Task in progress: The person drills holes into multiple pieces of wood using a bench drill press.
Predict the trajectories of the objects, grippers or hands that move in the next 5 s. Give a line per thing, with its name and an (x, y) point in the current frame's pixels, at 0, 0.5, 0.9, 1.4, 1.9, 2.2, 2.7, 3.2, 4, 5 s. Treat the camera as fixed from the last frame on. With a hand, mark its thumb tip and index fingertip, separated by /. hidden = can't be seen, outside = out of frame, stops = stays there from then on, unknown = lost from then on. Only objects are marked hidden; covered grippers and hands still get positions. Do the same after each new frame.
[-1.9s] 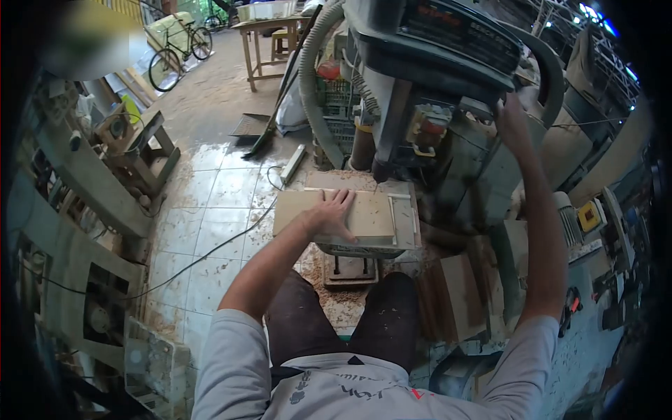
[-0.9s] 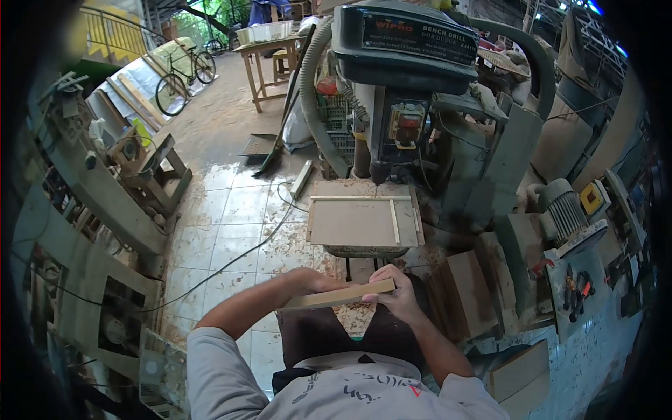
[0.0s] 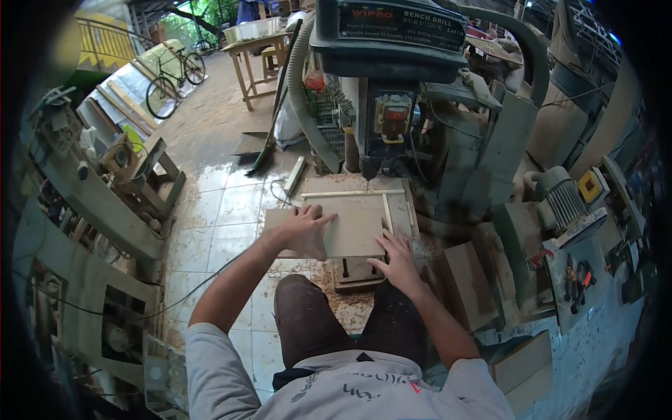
rectangular wooden board: (327, 231) (334, 214) (333, 214) stops
drill press feed lever: hidden hidden hidden hidden hidden (492, 113) (468, 170) (437, 176) hidden (467, 177)
left hand: (320, 263)/(333, 214) (332, 240)/(339, 199) (343, 240)/(345, 196) (358, 237)/(348, 191) stops
right hand: (372, 259)/(379, 237) (379, 234)/(384, 218) (374, 236)/(378, 216) (435, 156)/(426, 164) (473, 14)/(463, 22) (476, 64)/(477, 85) (445, 166)/(454, 167) (428, 179)/(431, 176) (407, 147)/(411, 143) (468, 159)/(467, 152)

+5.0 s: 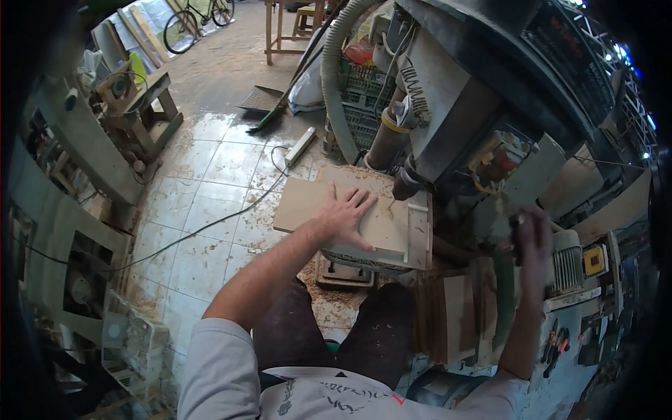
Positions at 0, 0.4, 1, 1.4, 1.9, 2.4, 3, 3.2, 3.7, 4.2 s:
rectangular wooden board: (341, 216) (342, 217) (354, 264) (335, 283) (342, 306) (347, 298) (370, 298) (354, 282) (334, 231) (346, 219)
left hand: (369, 252)/(372, 194) (367, 253)/(372, 194) (354, 298)/(362, 234) (292, 246)/(351, 234) (287, 243)/(293, 237) (316, 233)/(316, 219) (315, 260)/(335, 256) (291, 253)/(300, 247) (270, 224)/(266, 220) (295, 223)/(282, 207)
right hand: (526, 220)/(526, 210) (568, 100)/(557, 89) (414, 311)/(430, 277) (352, 315)/(349, 299) (379, 313)/(385, 314) (390, 314)/(391, 320) (411, 308)/(408, 315) (387, 289)/(391, 281) (382, 270)/(390, 247) (393, 253)/(399, 232)

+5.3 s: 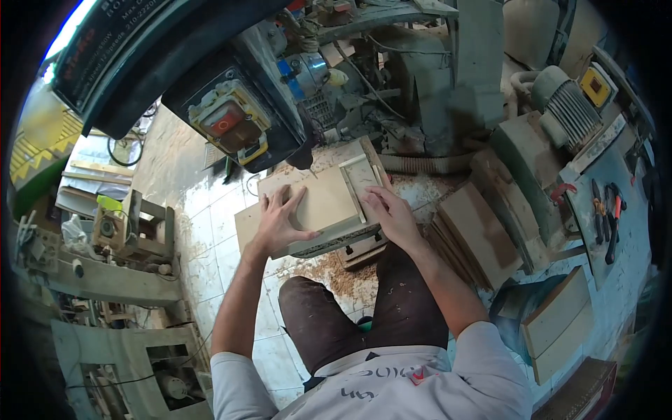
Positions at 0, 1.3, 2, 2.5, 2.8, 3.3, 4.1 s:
rectangular wooden board: (301, 211) (288, 219) (292, 214) (292, 214) (290, 218) stops
drill press feed lever: hidden (425, 9) hidden hidden hidden hidden (424, 44)
right hand: (371, 197)/(367, 191) outside (417, 120)/(417, 106) (374, 131)/(377, 109) (369, 117)/(372, 98) (364, 108)/(367, 95) (423, 3)/(413, 16)

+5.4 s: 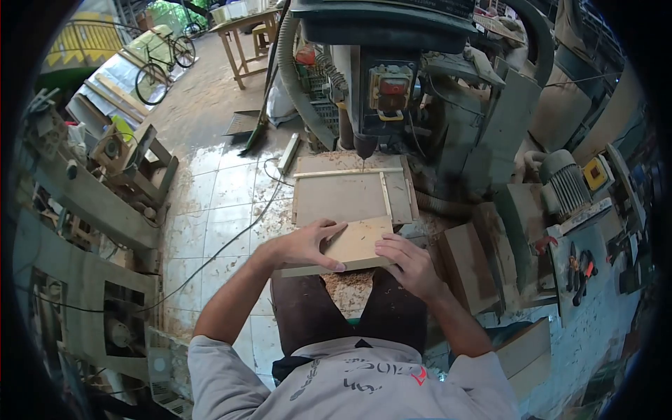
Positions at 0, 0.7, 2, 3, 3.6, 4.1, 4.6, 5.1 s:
rectangular wooden board: (338, 248) (331, 289) (322, 232) (329, 205) (327, 197) stops
left hand: (339, 273)/(339, 221) (355, 220)/(353, 209) (333, 210)/(307, 213) (336, 236)/(336, 188) (339, 223)/(337, 175) (350, 222)/(343, 170) (357, 220)/(344, 170) (355, 221)/(344, 170)
right hand: (382, 267)/(378, 249) (394, 298)/(390, 291) (374, 237)/(386, 206) (374, 227)/(380, 204) (373, 215)/(377, 192) (367, 230)/(365, 218) (462, 97)/(452, 98) (470, 17)/(470, 25)

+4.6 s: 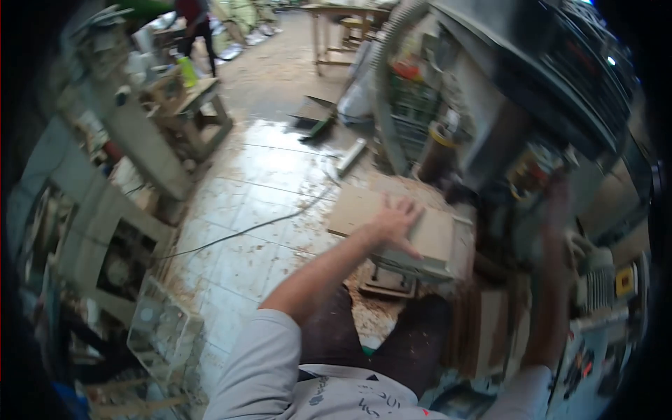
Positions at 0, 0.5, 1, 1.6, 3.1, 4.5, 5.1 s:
rectangular wooden board: (392, 224) (391, 225) (392, 221) (391, 223) hidden (382, 251) (367, 300)
right hand: (556, 179)/(545, 175) (582, 100)/(580, 108) (573, 176)/(568, 168) (523, 225)/(524, 222) (487, 193)/(492, 185) (587, 88)/(584, 75) (467, 288)/(476, 257)

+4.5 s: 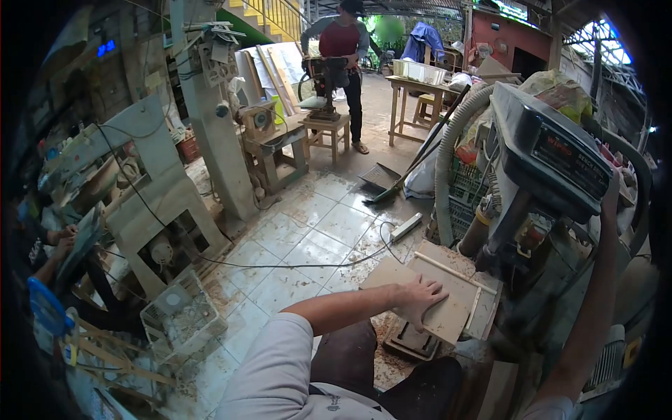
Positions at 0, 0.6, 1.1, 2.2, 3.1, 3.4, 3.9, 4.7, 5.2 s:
rectangular wooden board: (417, 300) (398, 328) (406, 329) (382, 353) (373, 353) (368, 353) (367, 354) (367, 356) (381, 366)
left hand: (415, 331)/(446, 291) (392, 340)/(412, 311) (382, 291)/(409, 297) (392, 336)/(401, 320) (382, 326)/(385, 319) (376, 321)/(375, 319) (370, 309)/(363, 293) (374, 322)/(374, 298) (390, 326)/(392, 302)
right hand: (603, 167)/(603, 156) (479, 331)/(491, 310) (404, 371)/(405, 359) (384, 386)/(388, 378) (377, 388)/(384, 380) (373, 389)/(381, 382) (369, 391)/(379, 383) (373, 392)/(380, 381) (393, 384)/(395, 377)

